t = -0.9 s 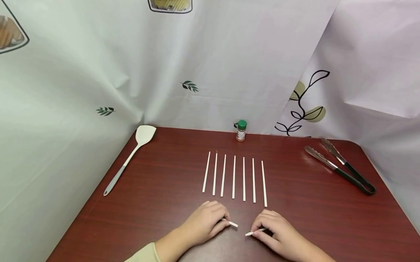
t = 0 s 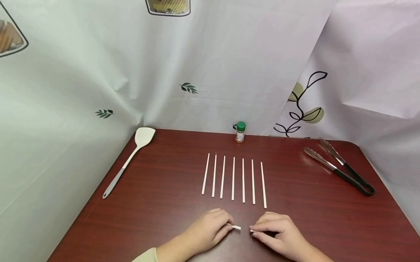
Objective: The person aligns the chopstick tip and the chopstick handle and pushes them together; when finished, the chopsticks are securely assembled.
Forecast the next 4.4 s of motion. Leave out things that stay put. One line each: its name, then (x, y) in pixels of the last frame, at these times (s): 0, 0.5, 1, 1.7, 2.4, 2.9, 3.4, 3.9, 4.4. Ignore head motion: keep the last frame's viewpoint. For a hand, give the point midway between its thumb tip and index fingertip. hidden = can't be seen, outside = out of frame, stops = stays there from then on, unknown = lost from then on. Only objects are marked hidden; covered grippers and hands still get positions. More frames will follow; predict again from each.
white chopstick handle: (230, 226) (235, 230) (236, 233) (235, 233) (235, 234) (236, 231) stops
left hand: (231, 230) (236, 235) (237, 238) (236, 238) (236, 239) (235, 235) (237, 235) stops

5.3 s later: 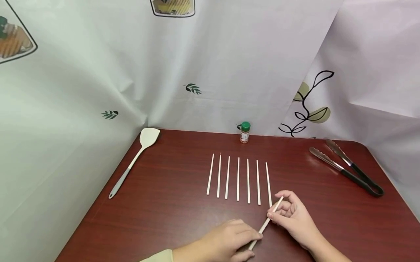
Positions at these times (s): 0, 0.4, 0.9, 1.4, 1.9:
white chopstick handle: (258, 235) (273, 241) (286, 242) (291, 240) (291, 226)
white chopstick tip: (276, 207) (279, 203) (283, 204) (284, 206) (283, 192)
left hand: (257, 249) (273, 256) (287, 255) (290, 253) (290, 236)
right hand: (271, 208) (274, 202) (279, 197) (280, 197) (280, 194)

